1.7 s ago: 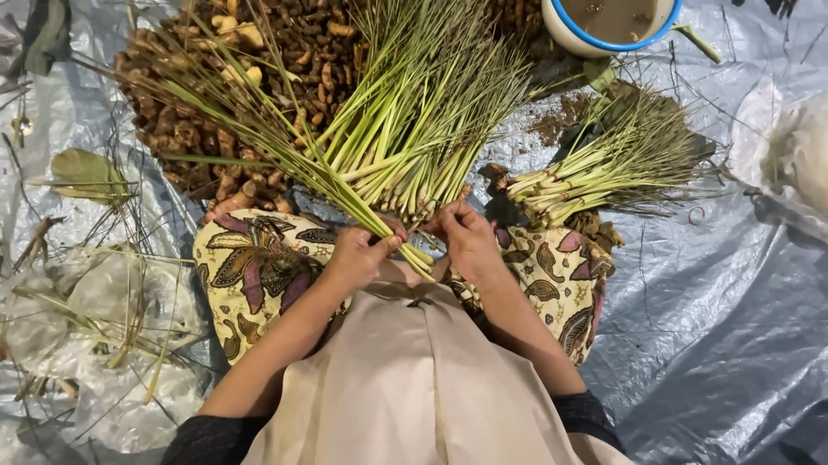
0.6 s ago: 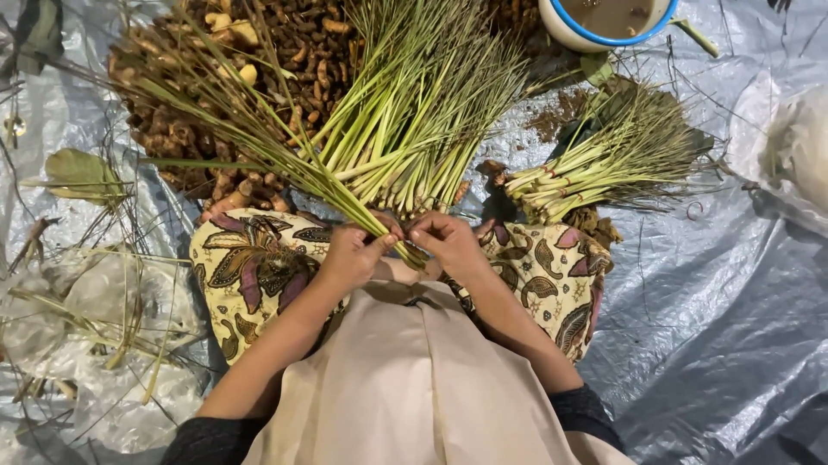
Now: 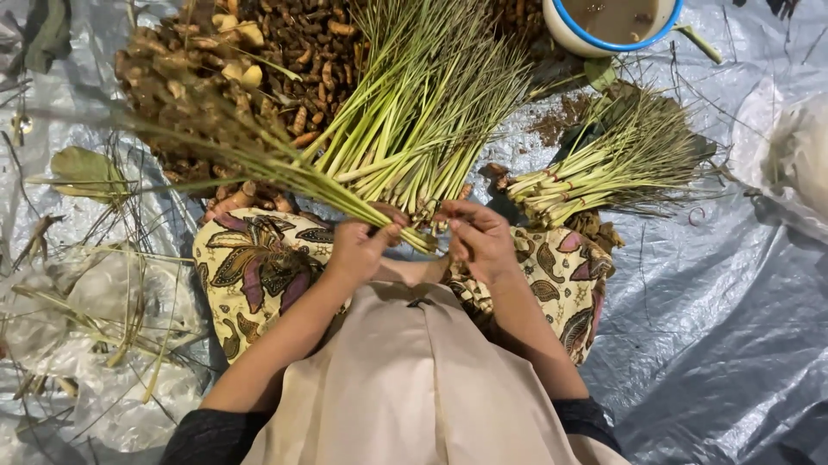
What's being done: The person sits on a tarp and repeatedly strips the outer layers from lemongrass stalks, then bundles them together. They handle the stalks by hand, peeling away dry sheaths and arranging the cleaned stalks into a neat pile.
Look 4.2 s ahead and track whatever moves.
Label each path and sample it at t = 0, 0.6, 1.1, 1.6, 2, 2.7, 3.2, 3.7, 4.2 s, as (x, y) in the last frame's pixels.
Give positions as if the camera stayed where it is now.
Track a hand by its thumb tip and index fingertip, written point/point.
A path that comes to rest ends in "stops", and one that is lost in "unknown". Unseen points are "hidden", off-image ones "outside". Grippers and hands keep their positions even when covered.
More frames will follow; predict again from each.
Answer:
small lemongrass bundle: (304, 178) (312, 216) (299, 217) (266, 220) (285, 210) (319, 176) (360, 144) (359, 139) (400, 135)
left hand: (402, 226)/(404, 227) (408, 217)/(404, 215) (365, 200)/(364, 201) (389, 230)/(388, 227) (367, 198)/(367, 200) (394, 236)/(387, 242) (422, 241)/(411, 229) (394, 211)/(385, 196) (404, 206)/(404, 195)
right hand: (454, 223)/(450, 202) (414, 219)/(416, 200) (410, 236)/(412, 224) (468, 219)/(465, 166) (420, 263)/(428, 249) (453, 226)/(447, 182) (399, 261)/(406, 255) (384, 256)/(402, 259) (384, 268)/(396, 276)

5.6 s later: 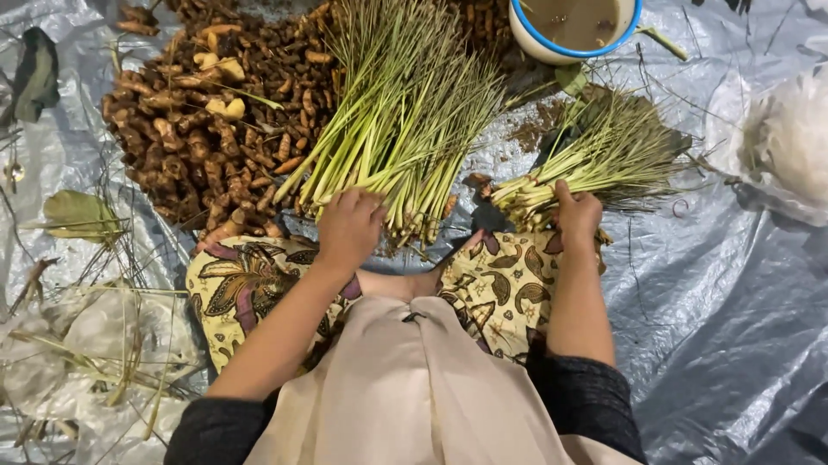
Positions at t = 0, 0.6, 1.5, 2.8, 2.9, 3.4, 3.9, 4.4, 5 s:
small lemongrass bundle: hidden hidden (361, 159) (318, 147) (308, 158) (296, 177) (280, 197) (267, 203) (256, 202)
left hand: (389, 205)/(377, 201) (374, 162)/(370, 170) (368, 198)/(379, 197) (372, 209)/(374, 203) (368, 212)/(371, 195) (369, 213)/(378, 207) (348, 207)/(351, 205) (323, 200)/(326, 202) (324, 208)/(326, 209)
right hand: (561, 182)/(566, 202) (516, 196)/(513, 197) (403, 205)/(411, 197) (386, 231)/(381, 212) (391, 235)/(383, 222) (405, 215)/(406, 231) (422, 212)/(423, 212) (421, 235)/(422, 233) (416, 234)/(419, 234)

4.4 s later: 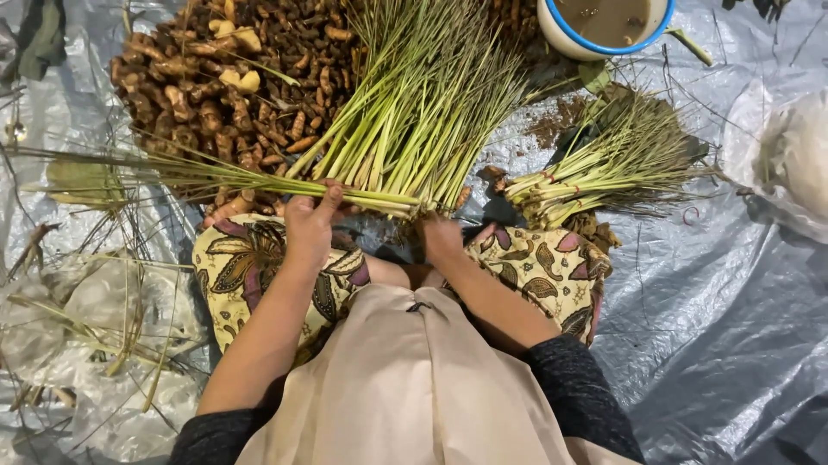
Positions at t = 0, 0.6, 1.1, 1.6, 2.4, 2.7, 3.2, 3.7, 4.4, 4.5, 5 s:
small lemongrass bundle: (278, 185) (267, 183) (261, 182) (251, 190) (304, 191) (346, 188) (315, 190) (299, 215) (280, 221) (287, 219) (282, 206)
left hand: (335, 185)/(338, 188) (335, 194)/(337, 195) (330, 194)/(331, 196) (321, 202)/(324, 205) (367, 219)/(368, 220) (405, 242)/(404, 243) (367, 206)/(367, 207) (337, 196)/(340, 199) (364, 202)/(364, 205) (343, 201)/(346, 204) (367, 217)/(364, 219)
right hand: (428, 227)/(428, 225) (424, 225)/(427, 226) (417, 235)/(426, 227) (459, 230)/(457, 221) (446, 220)/(442, 211) (415, 235)/(414, 222) (491, 220)/(475, 212) (426, 252)/(425, 250) (414, 264)/(402, 242) (429, 245)/(426, 239) (475, 226)/(466, 179)

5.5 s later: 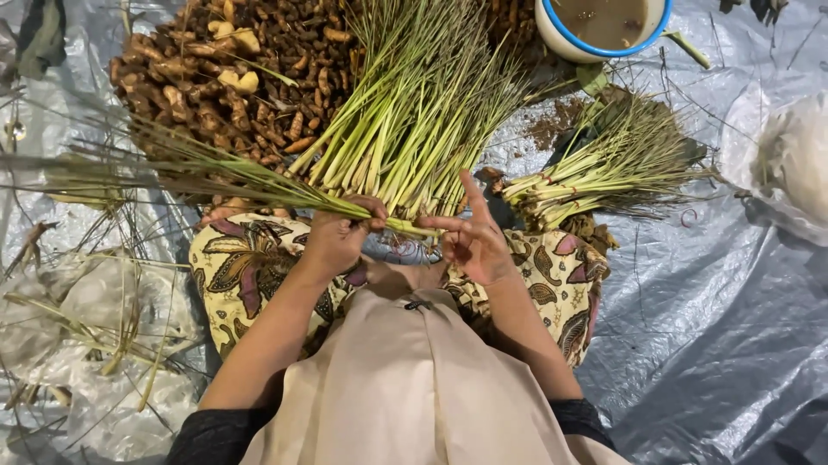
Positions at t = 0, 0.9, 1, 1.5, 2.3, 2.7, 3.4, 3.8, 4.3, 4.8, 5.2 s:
small lemongrass bundle: (291, 192) (363, 155) (367, 153) (400, 139) (489, 166) (519, 167) (614, 167) hidden hidden hidden hidden
pile of tied lemongrass bundles: (596, 169) (596, 169) (596, 169) (596, 169) (596, 169) (596, 169) (598, 162) (600, 162) (592, 150) (595, 148) (601, 148)
left hand: (385, 216)/(384, 221) (411, 242)/(406, 211) (404, 227)/(401, 209) (415, 223)/(414, 231) (419, 227)/(419, 201) (434, 231)/(434, 207) (432, 254)/(440, 241) (419, 254)/(424, 237) (471, 236)/(464, 224) (505, 248)/(502, 231) (520, 217)/(527, 181)
right hand: (462, 224)/(466, 170) (399, 259)/(405, 222) (398, 258)/(400, 227) (389, 251)/(392, 251) (432, 235)/(435, 226) (455, 227)/(453, 228) (565, 181)/(603, 181) (570, 196)/(606, 193) (558, 186)/(597, 170) (556, 185)/(578, 165) (538, 171)/(547, 165)

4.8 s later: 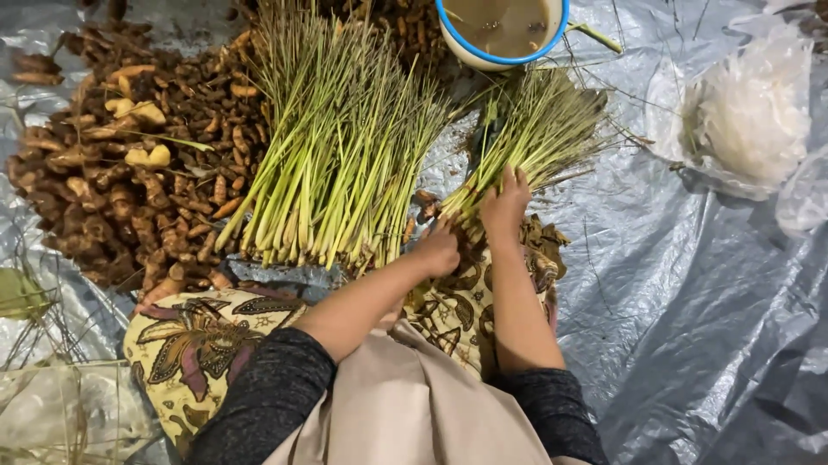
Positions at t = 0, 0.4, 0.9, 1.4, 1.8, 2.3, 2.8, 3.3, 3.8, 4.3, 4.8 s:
small lemongrass bundle: hidden hidden hidden hidden (397, 173) (409, 163) (352, 194) (252, 180) (317, 170) (334, 178) (142, 202)
pile of tied lemongrass bundles: (524, 145) (529, 144) (530, 142) (507, 147) stops
left hand: (460, 259)/(455, 241) (462, 229)/(462, 191) (450, 225)/(437, 205) (365, 267)/(370, 256) (355, 278)/(363, 271) (347, 271)/(358, 264) (354, 233)/(371, 252) (320, 231)/(326, 221) (340, 244)/(351, 243) (306, 302)/(314, 307) (207, 245)/(222, 246)
right hand: (493, 189)/(510, 165) (474, 178)/(483, 169) (448, 187)/(464, 168) (424, 176)/(426, 166) (382, 203)/(404, 196) (394, 201)/(393, 206) (361, 246)/(359, 239) (389, 234)/(356, 246) (391, 228)/(357, 232) (338, 215)/(324, 208) (356, 160)/(354, 149)

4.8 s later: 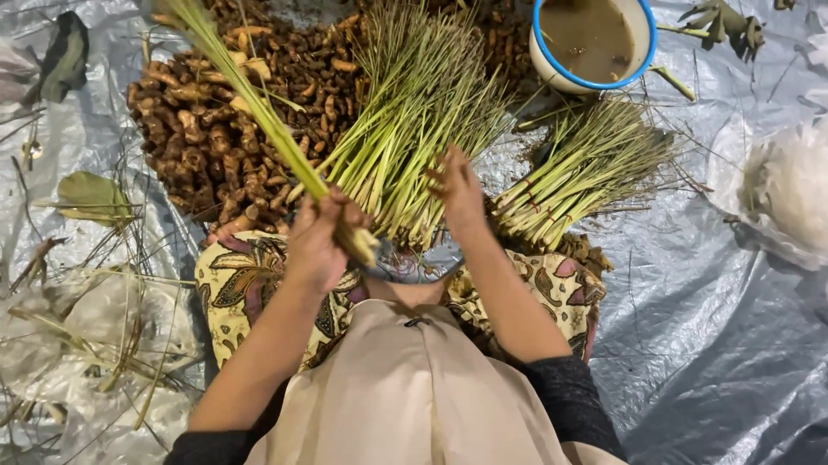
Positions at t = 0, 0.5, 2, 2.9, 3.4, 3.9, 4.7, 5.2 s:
small lemongrass bundle: (285, 142) (317, 148) (276, 223) (275, 210) (303, 217) (291, 225) (289, 222) (336, 207)
left hand: (323, 191)/(333, 195) (377, 203)/(388, 201) (392, 232)/(388, 237) (351, 221)/(351, 223) (371, 225)/(372, 235) (367, 220)/(372, 241) (361, 219)/(365, 226) (405, 255)/(402, 251)
right hand: (455, 148)/(447, 141) (452, 200)/(407, 192) (412, 222)/(410, 235) (445, 248)/(441, 237) (427, 236)/(424, 228) (400, 246)/(407, 239) (416, 242)/(429, 241) (441, 242)/(438, 225)

